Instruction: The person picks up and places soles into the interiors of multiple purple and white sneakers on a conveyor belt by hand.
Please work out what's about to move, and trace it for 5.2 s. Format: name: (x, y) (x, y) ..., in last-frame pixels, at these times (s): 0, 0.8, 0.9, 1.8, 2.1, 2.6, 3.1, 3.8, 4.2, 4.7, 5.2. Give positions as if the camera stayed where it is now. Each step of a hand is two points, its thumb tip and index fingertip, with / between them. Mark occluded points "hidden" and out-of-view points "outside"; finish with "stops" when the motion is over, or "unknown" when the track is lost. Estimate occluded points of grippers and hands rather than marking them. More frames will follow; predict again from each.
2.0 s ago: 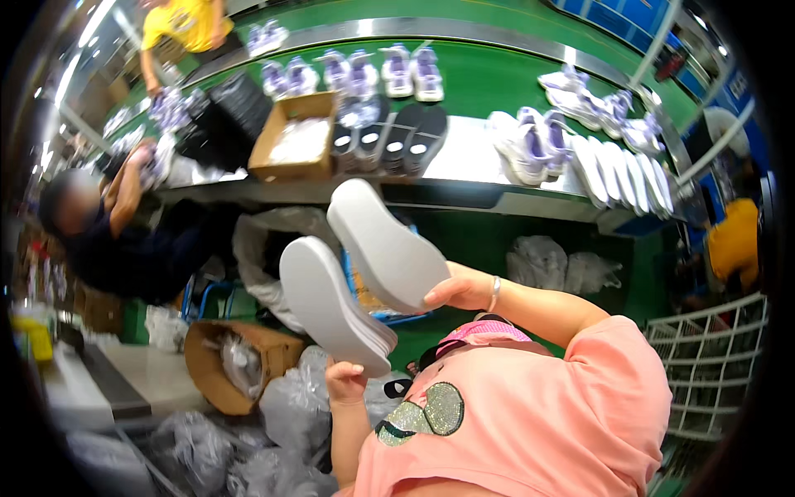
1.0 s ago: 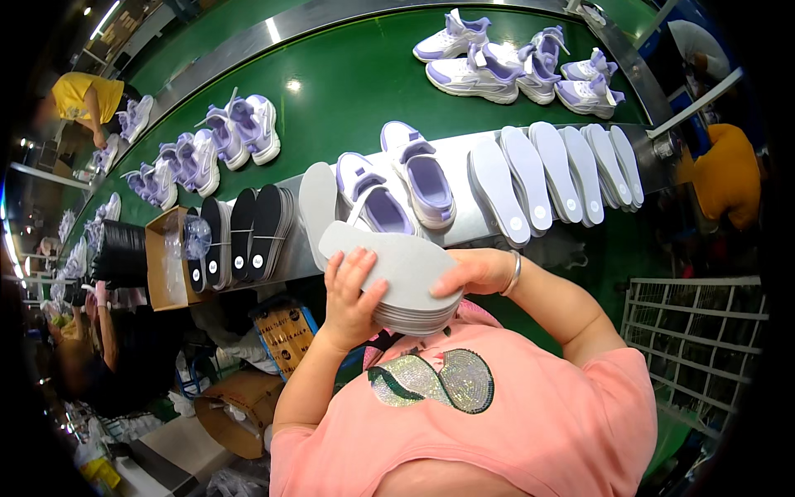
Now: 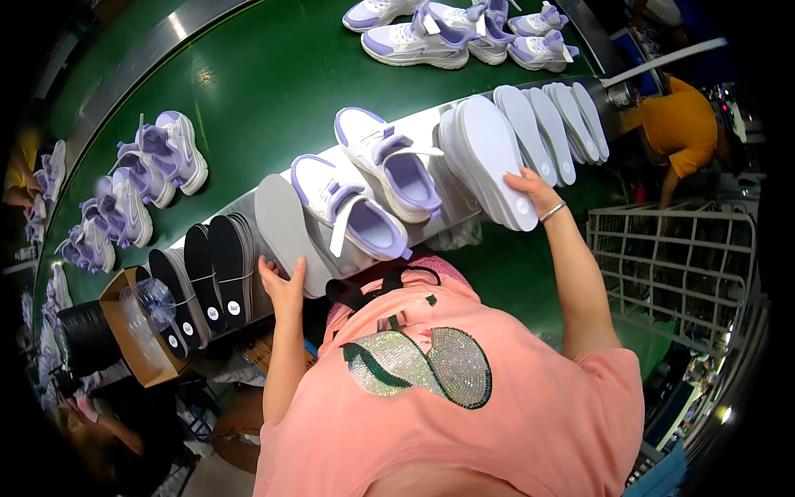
stack of lavender-grey insoles: (492, 162) (476, 169) (480, 166) (483, 156) stops
stack of lavender-grey insoles: (289, 232) (266, 228) (258, 223) (443, 111) (522, 106) (512, 134) stops
purple and white sneaker: (348, 209) (348, 209) (348, 209) (348, 209) (348, 209) (348, 209) (345, 197) (340, 189) stops
lavender insole: hidden hidden hidden hidden hidden hidden (487, 153) (368, 202) (362, 190) (367, 193) (372, 197)
left hand: (299, 260)/(265, 256) (280, 237)/(264, 232) (271, 239)/(257, 228) (471, 121)/(446, 105) (447, 148)/(436, 132) (353, 207)/(307, 185) (317, 164)/(321, 165) (337, 168)/(332, 165) (359, 183)/(341, 165) (356, 186)/(341, 166) (359, 180)/(334, 163)
right hand: (505, 179)/(494, 170) (501, 159)/(498, 140) (501, 158)/(495, 138) (471, 158)/(488, 100) (546, 113)/(530, 104) (522, 134)/(532, 118) (488, 172)/(500, 151) (380, 218)/(383, 208) (379, 218)/(378, 211) (361, 213)/(355, 212) (387, 234)/(389, 222)

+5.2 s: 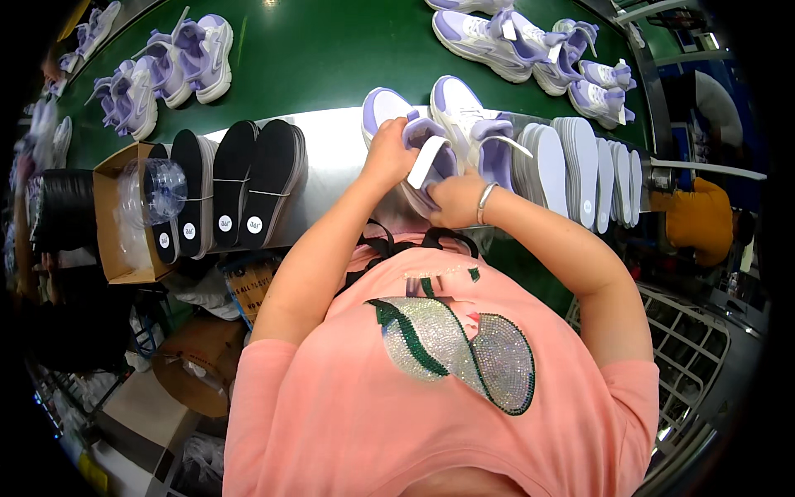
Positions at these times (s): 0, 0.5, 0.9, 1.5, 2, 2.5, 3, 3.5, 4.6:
purple and white sneaker: (407, 147) (378, 150) (386, 134) (386, 134) (386, 134) (386, 134) (386, 134) (369, 129) (284, 42)
purple and white sneaker: (472, 134) (472, 134) (476, 142) (463, 143) (464, 146) (465, 146) (468, 144) (411, 130) (336, 39)
lavender insole: (429, 168) (383, 169) (396, 152) stops
lavender insole: hidden hidden (585, 160) (484, 159) (488, 160) (490, 162) (491, 164) (425, 149) (343, 33)
left hand: (430, 146)/(408, 119) (353, 126)/(352, 103) (493, 143)/(499, 103) (471, 129)/(463, 102) (477, 127)/(467, 103) (478, 127)/(466, 102) (481, 128)/(467, 102) (426, 155)/(392, 101) (401, 147)/(390, 124)
right hand: (437, 210)/(439, 198) (531, 161)/(531, 147) (577, 178)/(593, 178) (487, 179)/(494, 172) (497, 187)/(497, 180) (487, 178)/(485, 176) (504, 207)/(503, 201) (430, 193)/(428, 182) (522, 44)/(530, 40)

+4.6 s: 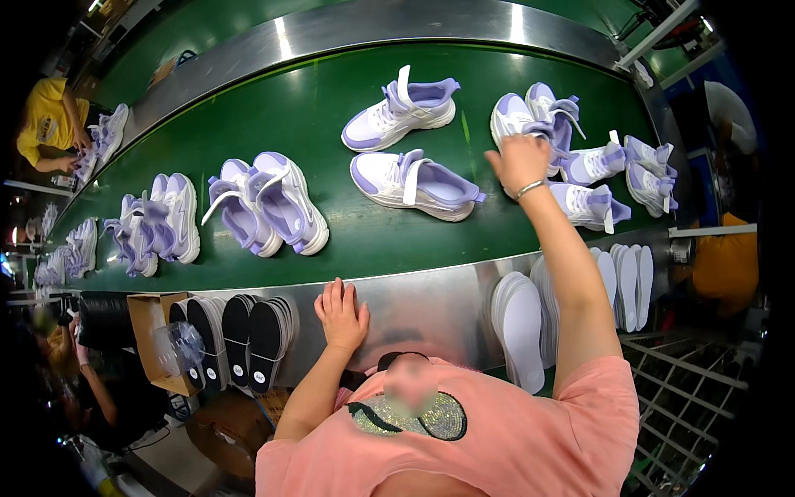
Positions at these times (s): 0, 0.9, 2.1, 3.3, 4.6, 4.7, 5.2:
purple and white sneaker: (414, 184) (396, 286) (393, 320) (398, 315) (375, 356) stops
purple and white sneaker: (400, 114) (436, 253) (450, 289) (450, 289) (454, 285) (457, 280) (448, 299)
lavender insole: hidden hidden hidden hidden (577, 309) (578, 326) (469, 321)
left hand: (365, 306)/(351, 286) (377, 297)/(355, 270) (408, 304)/(403, 276) (421, 306)/(409, 277) (473, 277)/(468, 242) (471, 269)/(468, 242) (462, 290)/(461, 275)
right hand: (492, 160)/(504, 150) (423, 281)/(434, 270) (429, 342)/(431, 338) (419, 316)/(411, 296) (580, 312)/(596, 311) (587, 321)/(595, 323) (474, 335)/(481, 325)

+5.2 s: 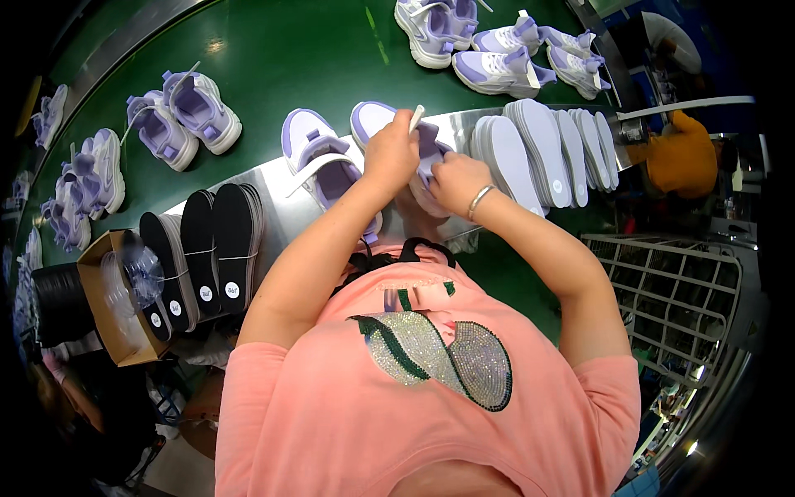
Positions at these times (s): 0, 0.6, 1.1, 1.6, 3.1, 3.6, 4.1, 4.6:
purple and white sneaker: (401, 157) (406, 156) (411, 155) (414, 155) (287, 68) stops
purple and white sneaker: (424, 31) (424, 31) (424, 31) (424, 31) (361, 39) (405, 130) (413, 137) (408, 146)
purple and white sneaker: (460, 20) (460, 20) (460, 20) (460, 20) (399, 16) (462, 119) stops
lavender insole: (431, 168) (430, 159) (437, 165) (443, 170) (288, 66) stops
lavender insole: hidden hidden hidden hidden hidden hidden (528, 161) (476, 176)
left hand: (415, 135)/(410, 120) (415, 137)/(407, 122) (418, 133)/(410, 117) (427, 139)/(412, 116) (364, 108)/(353, 104) (405, 149)/(393, 121) (415, 128)/(411, 101) (408, 114)/(396, 112)
right hand: (440, 190)/(445, 181) (437, 186)/(438, 181) (436, 180)/(437, 176) (457, 207)/(453, 195) (398, 57)/(414, 48) (451, 200)/(452, 174) (524, 177)/(540, 167) (467, 192)/(466, 188)

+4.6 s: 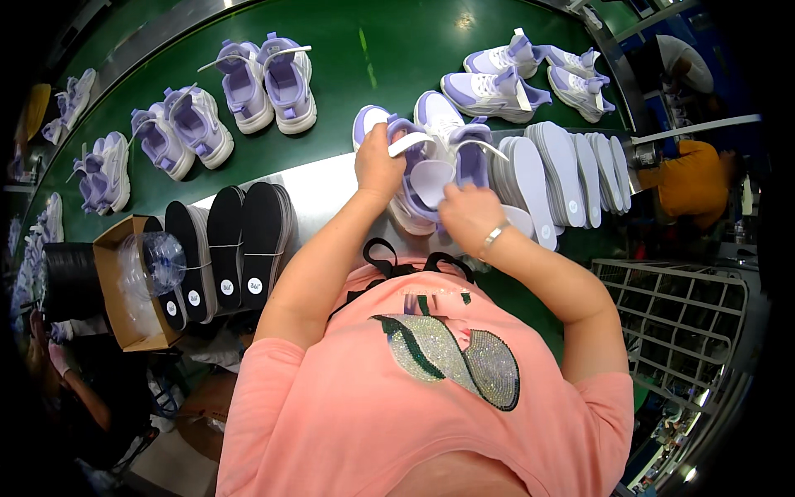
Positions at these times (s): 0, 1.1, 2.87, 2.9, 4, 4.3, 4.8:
purple and white sneaker: (395, 168) (404, 168) (398, 164) (397, 163) (410, 156) stops
purple and white sneaker: (455, 143) (455, 143) (455, 143) (455, 143) (477, 147) (469, 163) (468, 170)
lavender insole: (466, 199) (428, 173) (414, 184) (409, 186) (436, 171) stops
lavender insole: hidden hidden hidden hidden (567, 167) (556, 204) (509, 199)
left hand: (400, 134)/(388, 132) (409, 158)/(402, 137) (394, 155)/(391, 128) (389, 154)/(386, 128) (500, 147)/(488, 116) (483, 141)/(470, 128) (482, 159)/(472, 146)
right hand: (455, 215)/(455, 210) (437, 197)/(438, 194) (431, 226)/(421, 199) (442, 218)/(433, 191) (576, 166)/(570, 175) (557, 203)/(557, 213) (504, 198)/(507, 199)

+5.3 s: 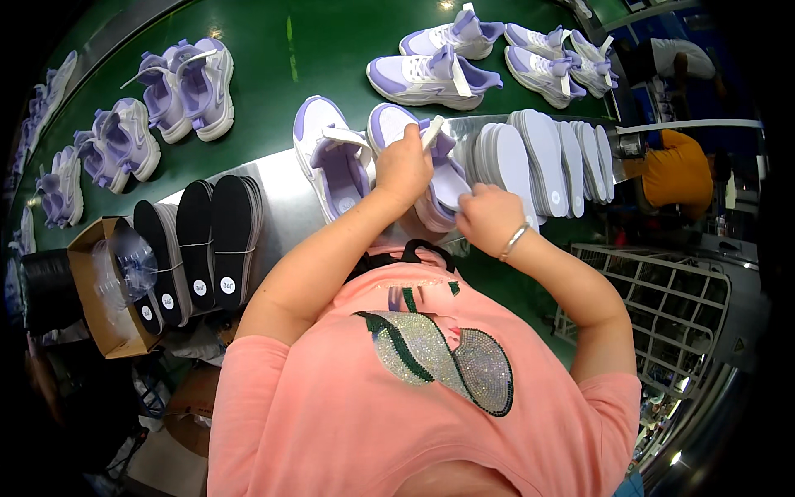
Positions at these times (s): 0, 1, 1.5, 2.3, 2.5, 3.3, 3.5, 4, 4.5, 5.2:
purple and white sneaker: (333, 157) (333, 157) (333, 157) (255, 50) (251, 64) stops
purple and white sneaker: (417, 165) (420, 164) (421, 165) (306, 63) stops
purple and white sneaker: (431, 80) (431, 80) (431, 80) (431, 80) (415, 78) (405, 101) (421, 124) (424, 141) (427, 151) (428, 149)
purple and white sneaker: (450, 39) (450, 39) (450, 39) (450, 39) (450, 39) (445, 86) (458, 102) (482, 123) stops
lavender insole: (447, 186) (444, 187) (443, 187) (309, 72) (311, 52) stops
lavender insole: hidden hidden hidden hidden hidden hidden hidden (525, 171) (486, 196) (448, 170)
left hand: (425, 150)/(414, 137) (432, 146)/(421, 137) (438, 154)/(426, 129) (290, 55)/(264, 26) (343, 89)/(331, 64) (417, 136)/(380, 108) (417, 145)/(393, 115) (413, 120)/(404, 117) (417, 143)/(408, 129) (427, 154)/(412, 131)
right hand: (459, 219)/(468, 208) (446, 206)/(448, 202) (451, 225)/(449, 216) (468, 82)/(470, 70) (455, 91)/(461, 80) (434, 129)/(440, 127) (449, 157)/(455, 158) (517, 187)/(534, 178) (478, 208)/(477, 204) (464, 193)/(466, 185)

